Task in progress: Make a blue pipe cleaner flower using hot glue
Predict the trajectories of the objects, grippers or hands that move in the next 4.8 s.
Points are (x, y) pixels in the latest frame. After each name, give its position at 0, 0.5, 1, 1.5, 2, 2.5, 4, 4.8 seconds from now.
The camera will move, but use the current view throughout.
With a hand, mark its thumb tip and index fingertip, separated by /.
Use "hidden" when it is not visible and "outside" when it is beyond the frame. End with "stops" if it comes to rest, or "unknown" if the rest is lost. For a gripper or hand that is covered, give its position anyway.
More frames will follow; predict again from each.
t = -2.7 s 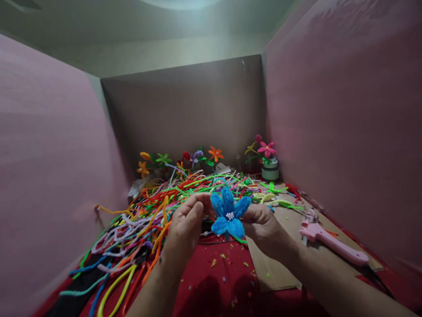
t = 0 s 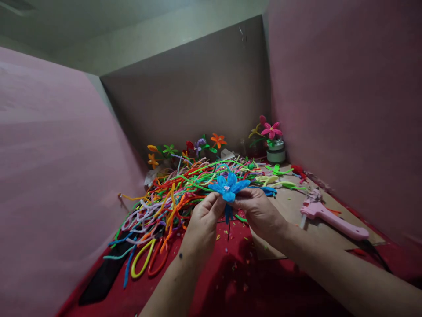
blue pipe cleaner flower: (228, 188) (221, 202) (217, 221) (218, 214) (220, 199) (219, 199) (218, 209) (217, 213)
left hand: (229, 198)/(235, 193) (226, 214)/(224, 219) (227, 226)/(220, 228) (226, 217)/(224, 218) (223, 214)/(225, 216) (212, 210)/(216, 207) (209, 227)/(217, 219) (207, 229)/(218, 221)
right hand: (226, 200)/(225, 198) (221, 215)/(223, 221) (222, 228)/(222, 238) (222, 224)/(225, 233) (224, 209)/(218, 215) (221, 210)/(212, 205) (219, 217)/(217, 221) (220, 222)/(216, 224)

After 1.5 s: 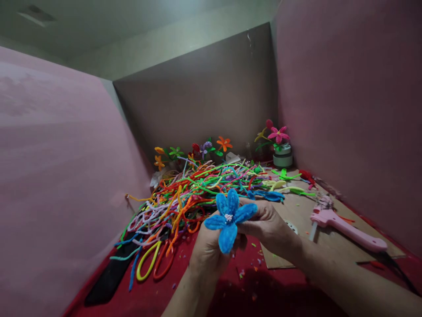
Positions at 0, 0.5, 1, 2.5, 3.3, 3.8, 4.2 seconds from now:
blue pipe cleaner flower: (229, 218) (230, 203) (230, 203) (229, 213) (227, 217) (229, 224) (232, 230)
left hand: (236, 222)/(234, 222) (234, 218)/(235, 220) (222, 214)/(227, 210) (219, 231)/(228, 224) (218, 233)/(229, 226) (226, 229)/(235, 229) (227, 225)/(230, 234)
right hand: (234, 228)/(236, 238) (235, 213)/(228, 220) (232, 214)/(223, 209) (230, 221)/(227, 225) (231, 226)/(226, 228) (230, 234)/(227, 234) (229, 238)/(228, 241)

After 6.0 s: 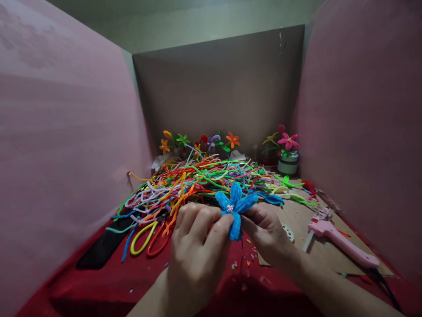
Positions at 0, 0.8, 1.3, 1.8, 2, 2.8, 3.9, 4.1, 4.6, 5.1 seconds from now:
blue pipe cleaner flower: (233, 208) (234, 229) (234, 241) (234, 246) (234, 244) (238, 244) (242, 191) (240, 193) (237, 197) (237, 199)
left hand: (225, 230)/(235, 220) (239, 209)/(239, 200) (239, 220)/(242, 217) (243, 225)/(245, 220) (234, 231)/(238, 238) (237, 219)/(247, 222) (240, 204)/(239, 203) (238, 206)/(234, 203) (239, 207)/(230, 208) (240, 210)/(228, 206)
right hand: (234, 220)/(223, 212) (236, 232)/(222, 233) (235, 245)/(232, 254) (237, 247)/(237, 257) (237, 247)/(232, 257) (240, 242)/(238, 255) (242, 201)/(240, 196) (240, 203)/(239, 198) (239, 210)/(237, 208) (238, 211)/(238, 208)

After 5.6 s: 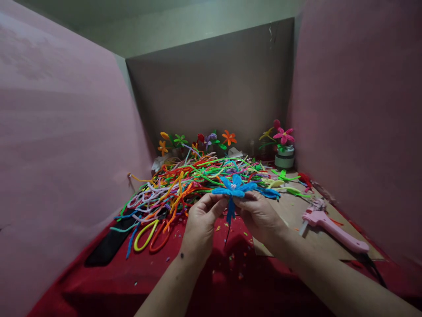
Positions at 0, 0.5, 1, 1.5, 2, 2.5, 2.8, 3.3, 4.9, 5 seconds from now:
blue pipe cleaner flower: (233, 188) (233, 194) (229, 194) (230, 196) (228, 194) (228, 191) (228, 192) (225, 200) (215, 171) (217, 172)
white perforated plastic disc: (281, 224) (281, 224) (281, 224) (281, 224) (281, 224) (281, 224) (281, 224) (281, 224) (272, 222) (270, 220)
left hand: (228, 200)/(228, 197) (232, 204)/(235, 215) (228, 206)/(227, 217) (232, 208)/(232, 204) (232, 207)/(230, 212) (232, 203)/(232, 209) (232, 204)/(231, 209) (227, 210)/(229, 213) (222, 181)/(221, 184) (223, 180)/(222, 182)
right hand: (231, 199)/(234, 194) (233, 208)/(232, 205) (230, 205)/(229, 207) (234, 203)/(233, 209) (234, 204)/(233, 209) (233, 200)/(233, 207) (234, 203)/(235, 210) (231, 206)/(231, 202) (277, 227)/(268, 221) (277, 225)/(268, 221)

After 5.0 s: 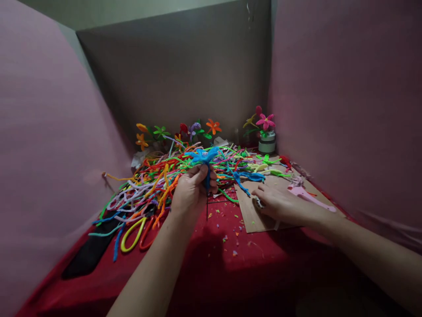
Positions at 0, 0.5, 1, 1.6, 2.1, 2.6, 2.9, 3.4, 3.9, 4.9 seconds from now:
blue pipe cleaner flower: (204, 158) (207, 163) (199, 167) (200, 168) (215, 171) (220, 173) (221, 173) (215, 175) (219, 177) (220, 173)
white perforated plastic disc: (257, 201) (234, 178) (217, 179) hidden hidden hidden hidden hidden hidden hidden
left hand: (211, 166)/(210, 169) (210, 171)/(212, 173) (205, 173)/(208, 177) (207, 174)/(207, 177) (220, 180)/(220, 183) (221, 181)/(220, 187) (218, 180)/(219, 187) (215, 181)/(216, 187) (218, 185)/(219, 195) (219, 190)/(221, 187)
right hand: (263, 204)/(255, 202) (237, 183)/(233, 175) (220, 185)/(212, 180) (225, 176)/(227, 182) (219, 179)/(220, 185) (220, 179)/(222, 180) (220, 179)/(220, 182) (218, 181)/(215, 188) (221, 185)/(221, 183) (221, 181)/(220, 179)

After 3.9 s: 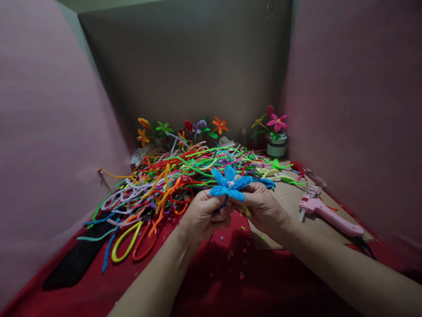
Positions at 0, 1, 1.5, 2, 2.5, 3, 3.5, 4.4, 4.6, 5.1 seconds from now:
blue pipe cleaner flower: (229, 185) (230, 179) (229, 178) (232, 182) (232, 177) (231, 182) (228, 175) (227, 168) (221, 171) (227, 172)
left hand: (227, 194)/(228, 205) (228, 199)/(230, 196) (225, 192)/(223, 194) (227, 194)/(223, 200) (230, 196)/(231, 196) (226, 198)/(230, 203) (226, 189)/(231, 197) (226, 179)/(223, 193) (222, 182)/(221, 189) (230, 192)/(228, 192)
right hand: (231, 195)/(232, 192) (231, 190)/(231, 187) (230, 187)/(229, 182) (233, 192)/(238, 199) (233, 185)/(235, 187) (237, 194)/(237, 190) (234, 183)/(235, 192) (229, 178)/(226, 179) (228, 180)/(227, 183) (229, 180)/(230, 178)

